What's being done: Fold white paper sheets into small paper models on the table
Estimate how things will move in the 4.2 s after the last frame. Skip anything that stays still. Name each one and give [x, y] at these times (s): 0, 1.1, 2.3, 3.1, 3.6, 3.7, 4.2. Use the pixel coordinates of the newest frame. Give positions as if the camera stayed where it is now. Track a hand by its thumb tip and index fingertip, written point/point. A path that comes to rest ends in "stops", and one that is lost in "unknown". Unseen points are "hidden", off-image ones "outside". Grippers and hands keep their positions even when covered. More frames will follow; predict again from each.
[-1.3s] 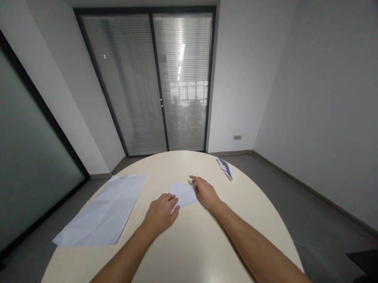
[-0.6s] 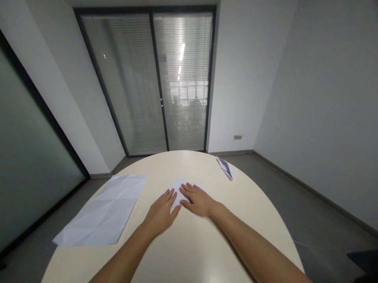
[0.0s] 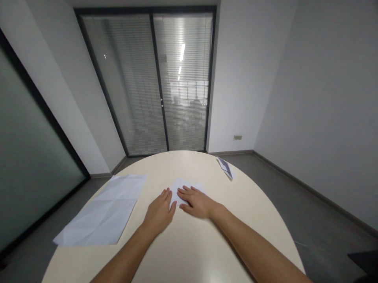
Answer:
small folded white paper: [182, 193] [179, 193] [176, 201] [177, 201] [176, 198] [176, 198] [175, 195]
left hand: [175, 202]/[173, 192] [180, 205]/[181, 197] [175, 205]/[176, 195] stops
right hand: [181, 207]/[176, 193] [182, 203]/[185, 186] [184, 203]/[179, 201] [183, 207]/[182, 191] [183, 211]/[180, 199] [184, 210]/[180, 200] [186, 206]/[180, 204]

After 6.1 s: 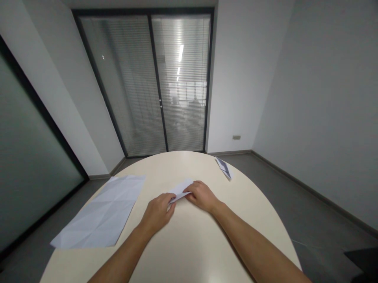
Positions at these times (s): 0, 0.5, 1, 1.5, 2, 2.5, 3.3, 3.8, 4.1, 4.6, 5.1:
left hand: [172, 203]/[176, 198] [167, 193]/[169, 193] [161, 189]/[160, 186] [161, 195]/[162, 191] [160, 197]/[164, 192] [161, 199]/[166, 195] [173, 202]/[169, 194] [174, 204]/[172, 193] stops
right hand: [187, 195]/[182, 194] [189, 188]/[188, 187] [192, 181]/[190, 180] [194, 185]/[191, 185] [194, 186]/[191, 185] [195, 187]/[194, 193] [179, 201]/[183, 186] [179, 210]/[179, 189] [179, 209]/[180, 188] [180, 207]/[178, 190] [182, 206]/[177, 192]

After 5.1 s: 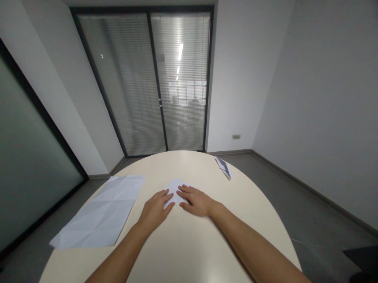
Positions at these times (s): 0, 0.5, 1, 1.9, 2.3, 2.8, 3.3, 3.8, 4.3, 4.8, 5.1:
left hand: [173, 202]/[174, 194] [172, 201]/[172, 195] [170, 198]/[171, 197] [157, 195]/[160, 188] [159, 197]/[167, 190] [179, 210]/[178, 195] [178, 209]/[178, 193] [175, 206]/[172, 192] [176, 210]/[179, 197] [177, 206]/[183, 202] [177, 207]/[183, 199]
right hand: [181, 206]/[177, 192] [181, 204]/[176, 194] [182, 197]/[180, 197] [192, 189]/[186, 186] [194, 188]/[187, 185] [197, 187]/[189, 186] [177, 202]/[176, 189] [181, 197]/[184, 184] [179, 203]/[178, 188] [182, 200]/[177, 192] [182, 198]/[180, 187]

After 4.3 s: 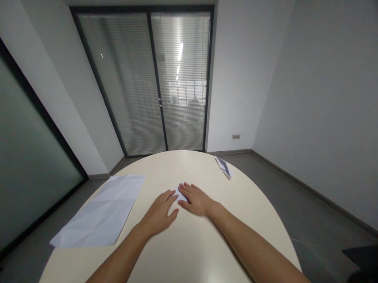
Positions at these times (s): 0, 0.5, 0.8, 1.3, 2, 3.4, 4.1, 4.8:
left hand: [176, 209]/[179, 196] [177, 206]/[183, 202] [177, 206]/[182, 199] [179, 209]/[177, 194] [180, 211]/[184, 197] [172, 201]/[176, 197] [171, 197]/[175, 198] [167, 195]/[170, 189]
right hand: [179, 203]/[178, 188] [182, 200]/[177, 192] [182, 198]/[180, 186] [182, 199]/[179, 187] [183, 198]/[180, 186] [181, 201]/[180, 190] [180, 198]/[181, 197] [185, 190]/[179, 186]

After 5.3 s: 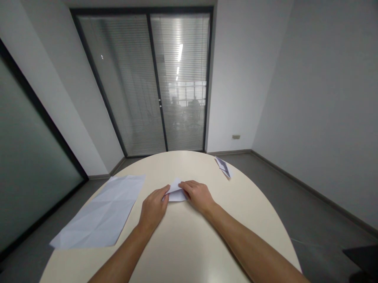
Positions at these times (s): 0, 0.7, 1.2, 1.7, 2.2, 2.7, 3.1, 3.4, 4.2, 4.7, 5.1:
small folded white paper: [175, 192] [176, 191] [180, 190] [183, 196] [183, 198] [182, 197] [177, 199] [175, 197] [174, 194] [174, 198] [177, 202]
left hand: [166, 194]/[171, 187] [171, 195]/[166, 179] [169, 192]/[171, 185] [167, 192]/[169, 192] [168, 191]/[170, 188] [167, 191]/[171, 185] [170, 190]/[168, 185] [169, 189]/[166, 188] [161, 188]/[161, 187] [173, 198]/[172, 190] [176, 208]/[179, 197]
right hand: [185, 190]/[178, 186] [185, 189]/[180, 184] [185, 188]/[183, 186] [185, 185]/[184, 184] [188, 184]/[181, 184] [184, 187]/[183, 176] [179, 195]/[178, 175] [179, 197]/[181, 175] [182, 187]/[182, 182] [179, 200]/[177, 203] [181, 195]/[177, 192]

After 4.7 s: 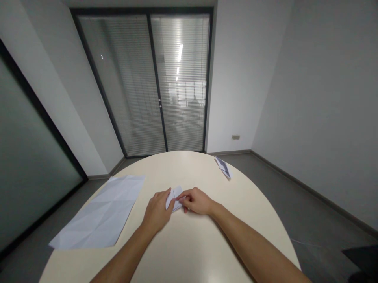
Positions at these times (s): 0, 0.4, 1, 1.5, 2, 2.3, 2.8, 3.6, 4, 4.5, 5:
left hand: [173, 199]/[172, 190] [176, 208]/[180, 197] [175, 203]/[180, 202] [179, 211]/[184, 205] [181, 212]/[185, 208] [179, 207]/[182, 200] [176, 206]/[182, 199] [176, 204]/[183, 200] [173, 203]/[179, 196] [170, 202]/[174, 194] [169, 201]/[173, 193]
right hand: [180, 201]/[177, 204] [182, 195]/[178, 193] [183, 199]/[178, 196] [186, 193]/[182, 191] [184, 205]/[179, 190] [183, 211]/[176, 192] [180, 205]/[179, 188] [180, 208]/[178, 190] [182, 201]/[178, 190] [181, 199]/[178, 192] [180, 216]/[175, 193]

